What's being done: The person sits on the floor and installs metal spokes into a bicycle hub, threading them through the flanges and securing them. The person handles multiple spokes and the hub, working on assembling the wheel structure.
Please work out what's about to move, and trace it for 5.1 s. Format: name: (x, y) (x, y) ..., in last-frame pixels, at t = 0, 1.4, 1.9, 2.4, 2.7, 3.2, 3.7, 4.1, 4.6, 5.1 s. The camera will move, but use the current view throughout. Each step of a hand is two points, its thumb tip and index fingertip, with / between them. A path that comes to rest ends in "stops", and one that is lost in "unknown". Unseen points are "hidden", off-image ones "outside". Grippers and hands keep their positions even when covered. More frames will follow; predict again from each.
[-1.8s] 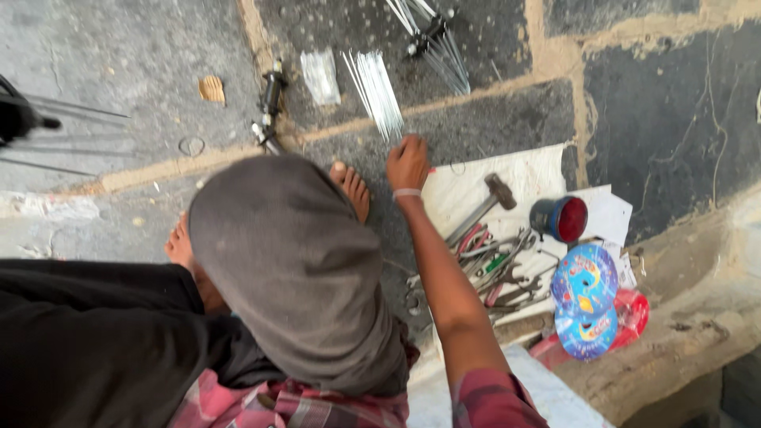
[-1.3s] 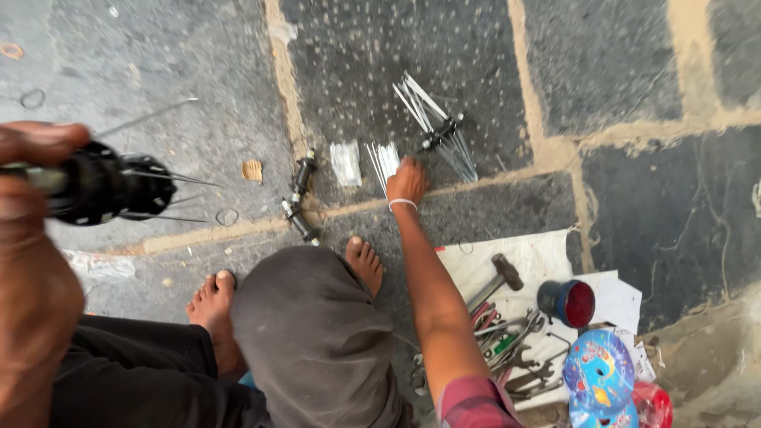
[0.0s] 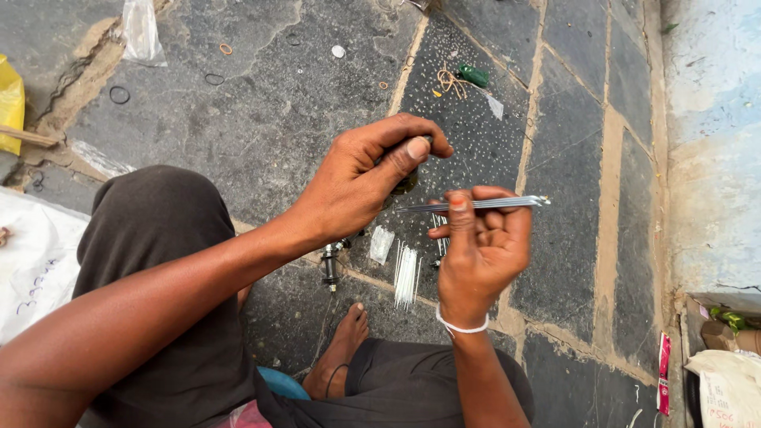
black bicycle hub: (404, 180) (398, 184) (396, 188) (395, 185) (394, 189) (408, 195) (433, 211) (425, 220) (411, 211) (383, 209)
small bunch of silver spokes: (482, 204) (482, 201) (471, 200) (481, 205) (518, 191) (473, 215) (410, 249) (412, 226) (394, 234) (448, 221)
left hand: (423, 148)/(444, 146) (431, 164)/(432, 162) (426, 161)/(429, 160) (420, 157)/(432, 157) (419, 158)/(434, 156) (420, 168)/(423, 165) (473, 192)/(469, 191) (456, 198)/(454, 190) (439, 176)/(439, 162) (394, 141)/(403, 140)
right hand: (461, 196)/(477, 190) (460, 192)/(474, 190) (444, 190)/(458, 187) (464, 193)/(460, 182) (503, 200)/(504, 196) (398, 272)/(404, 271) (410, 233)/(451, 184) (405, 238)/(434, 203) (383, 222)/(419, 195) (488, 233)/(495, 233)

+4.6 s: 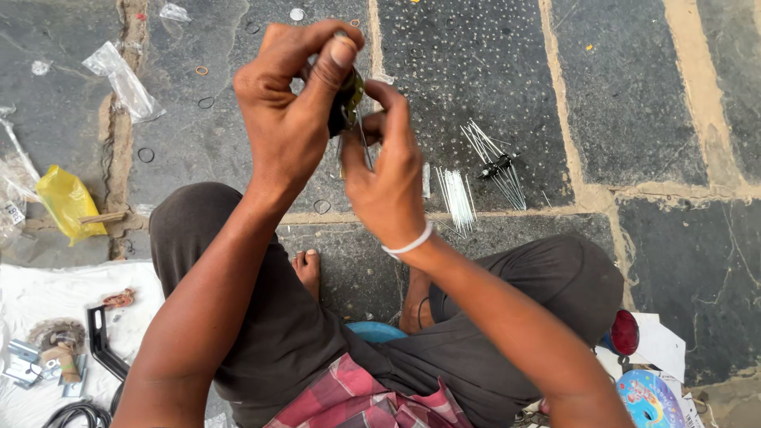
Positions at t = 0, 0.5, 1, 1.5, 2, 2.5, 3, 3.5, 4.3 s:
black bicycle hub: (345, 101) (349, 122) (353, 140) (358, 158) (376, 178) (388, 172) (384, 182) (347, 178) (292, 179)
small bunch of silver spokes: (364, 140) (386, 95) (333, 83) (291, 73) (323, 86) (366, 103) (355, 114) (318, 144) (273, 180)
left hand: (347, 49)/(351, 37) (319, 46)/(336, 43) (379, 113)/(372, 129) (309, 80)/(323, 127) (356, 89)/(367, 127) (397, 105)/(382, 135) (376, 102)/(381, 148) (337, 107)/(348, 140) (251, 179)/(260, 162)
right hand: (349, 133)/(368, 89) (433, 88)/(439, 84) (374, 106)/(385, 98) (414, 166)/(409, 163) (430, 151)/(416, 135) (383, 251)/(377, 230) (420, 120)/(405, 126) (454, 106)/(462, 117) (464, 209)/(471, 207)

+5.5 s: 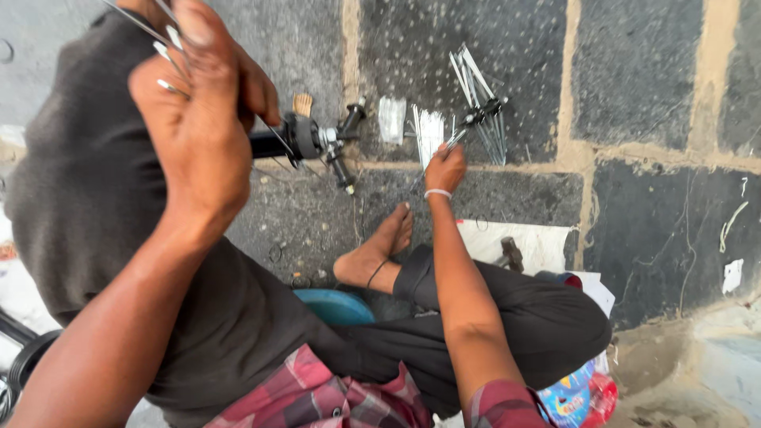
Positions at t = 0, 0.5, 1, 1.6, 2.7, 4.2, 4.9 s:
black bicycle hub: (281, 140) (269, 171) (317, 204) (342, 196) (340, 203) (332, 227) (331, 212)
small bunch of silver spokes: (167, 42) (141, 53) (226, 101) (208, 87) (227, 91) (202, 88) (199, 75)
bunch of silver spokes: (442, 155) (444, 125) (448, 220) (427, 204) (415, 226) (458, 221) (426, 236)
left hand: (200, 37)/(247, 111) (170, 32)/(229, 115) (255, 91)/(281, 148) (231, 88)/(275, 169) (244, 69)/(286, 169) (205, 58)/(258, 159) (200, 42)/(248, 141)
right hand: (440, 147)/(440, 152) (447, 117)/(444, 114) (454, 221)/(451, 198) (441, 216)/(434, 189) (413, 241)/(415, 220) (474, 217)/(466, 196) (413, 238)/(412, 202)

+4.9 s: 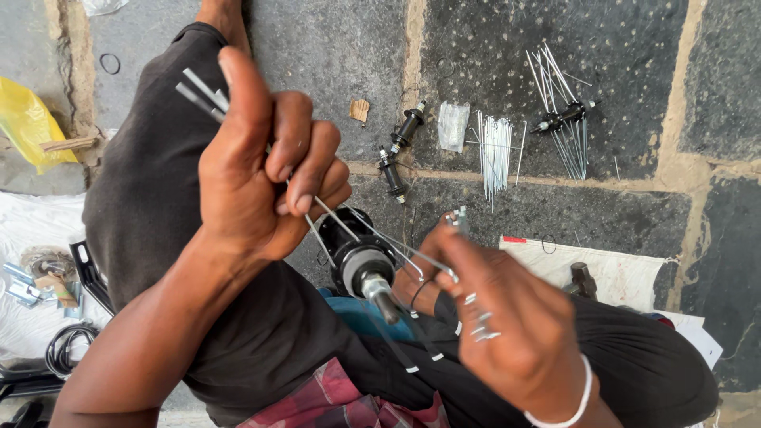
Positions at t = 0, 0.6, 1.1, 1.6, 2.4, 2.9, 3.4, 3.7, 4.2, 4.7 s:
black bicycle hub: (356, 252) (334, 269) (319, 211) (302, 213) (311, 208) (314, 205) (318, 207) (321, 202) (312, 215) (315, 220)
small bunch of silver spokes: (216, 105) (176, 121) (197, 143) (173, 146) (178, 141) (182, 138) (187, 139) (188, 136) (182, 147) (188, 147)
bunch of silver spokes: (467, 285) (510, 258) (475, 354) (402, 264) (425, 269) (424, 249) (414, 239) (453, 300) (355, 269) (415, 334)
left hand: (219, 67)/(268, 173) (167, 64)/(249, 186) (118, 72)/(222, 148) (61, 63)/(196, 144) (85, 67)/(198, 138) (84, 61)/(202, 139) (86, 59)/(206, 139) (105, 62)/(206, 134) (71, 69)/(204, 146) (86, 62)/(206, 145)
right hand: (452, 281)/(452, 246) (475, 234)/(467, 213) (460, 331)/(496, 325) (387, 252)/(415, 248) (412, 255)/(441, 252) (405, 236)/(429, 226) (397, 231)/(403, 212) (425, 285)/(456, 268) (327, 261)/(338, 242) (378, 315)/(400, 300)

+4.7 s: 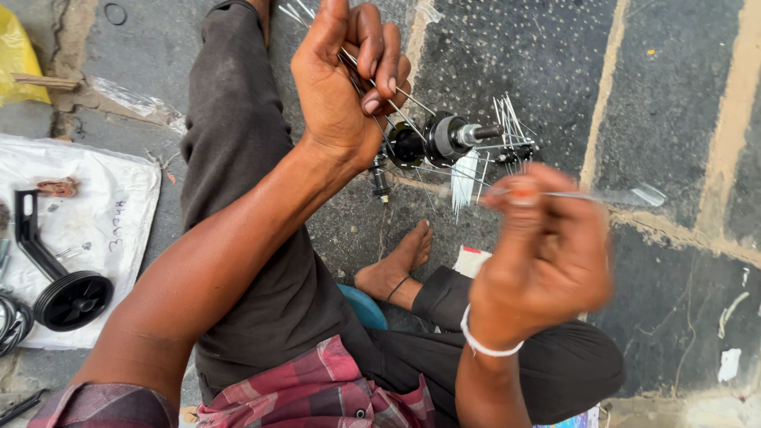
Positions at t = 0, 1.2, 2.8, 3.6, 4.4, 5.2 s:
black bicycle hub: (427, 143) hidden (320, 118) (317, 163) (306, 156) (384, 144)
small bunch of silver spokes: (352, 65) hidden hidden (280, 144) (269, 137) (303, 68)
bunch of silver spokes: (535, 193) (374, 147) (343, 135) (370, 177) (366, 170) (441, 181)
pair of silver spokes: hidden hidden hidden hidden (460, 187) (640, 146)
left hand: outside/(362, 69) (370, 120)/(367, 168) (273, 136)/(264, 179) (259, 107)/(249, 148) (229, 98)/(220, 145) outside/(304, 79)
right hand: (516, 176)/(518, 178) (447, 296)/(438, 290) (420, 240)/(425, 239) (446, 193)/(449, 188) (454, 191)/(458, 190) (654, 137)/(609, 137)

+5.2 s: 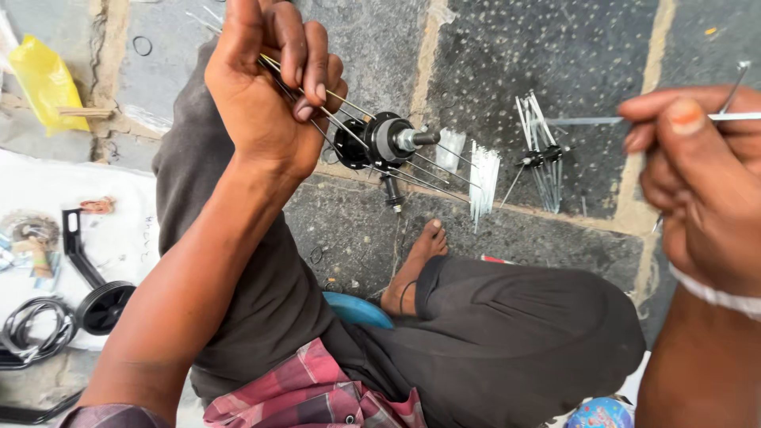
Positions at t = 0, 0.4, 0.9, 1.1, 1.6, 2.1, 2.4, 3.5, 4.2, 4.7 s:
black bicycle hub: (371, 141) (363, 143) (360, 144) (362, 143) (368, 144) (370, 147) (373, 150) (322, 150) (343, 166) (353, 148)
small bunch of silver spokes: (279, 74) (270, 76) (267, 75) (267, 72) (276, 75) (275, 75) (276, 75) (283, 134) (302, 159) (318, 128)
bunch of silver spokes: (434, 176) (418, 183) (411, 182) (415, 182) (427, 180) (442, 185) (443, 186) hidden (400, 173) (409, 157)
pair of silver spokes: (666, 119) (517, 157) (471, 153) (447, 143) (518, 122) (521, 115) (503, 117) hidden hidden hidden
single silver spoke: (512, 185) (512, 185) (512, 185) (512, 185) (512, 185) (512, 185) (512, 185) (512, 185) (512, 163) (515, 155)
left hand: outside/(283, 85) outside/(276, 86) outside/(274, 84) outside/(275, 81) outside/(278, 83) outside/(273, 85) outside/(276, 89) (248, 96)/(248, 138) (278, 119)/(268, 161) (262, 65)/(274, 132)
right hand: (680, 106)/(629, 112) (491, 151)/(482, 151) (435, 161)/(436, 147) (441, 168)/(447, 111) (495, 136)/(494, 114) (534, 106)/(516, 117) (491, 101)/(484, 114) (540, 183)/(537, 183) (505, 184)/(511, 178) (509, 176)/(512, 177)

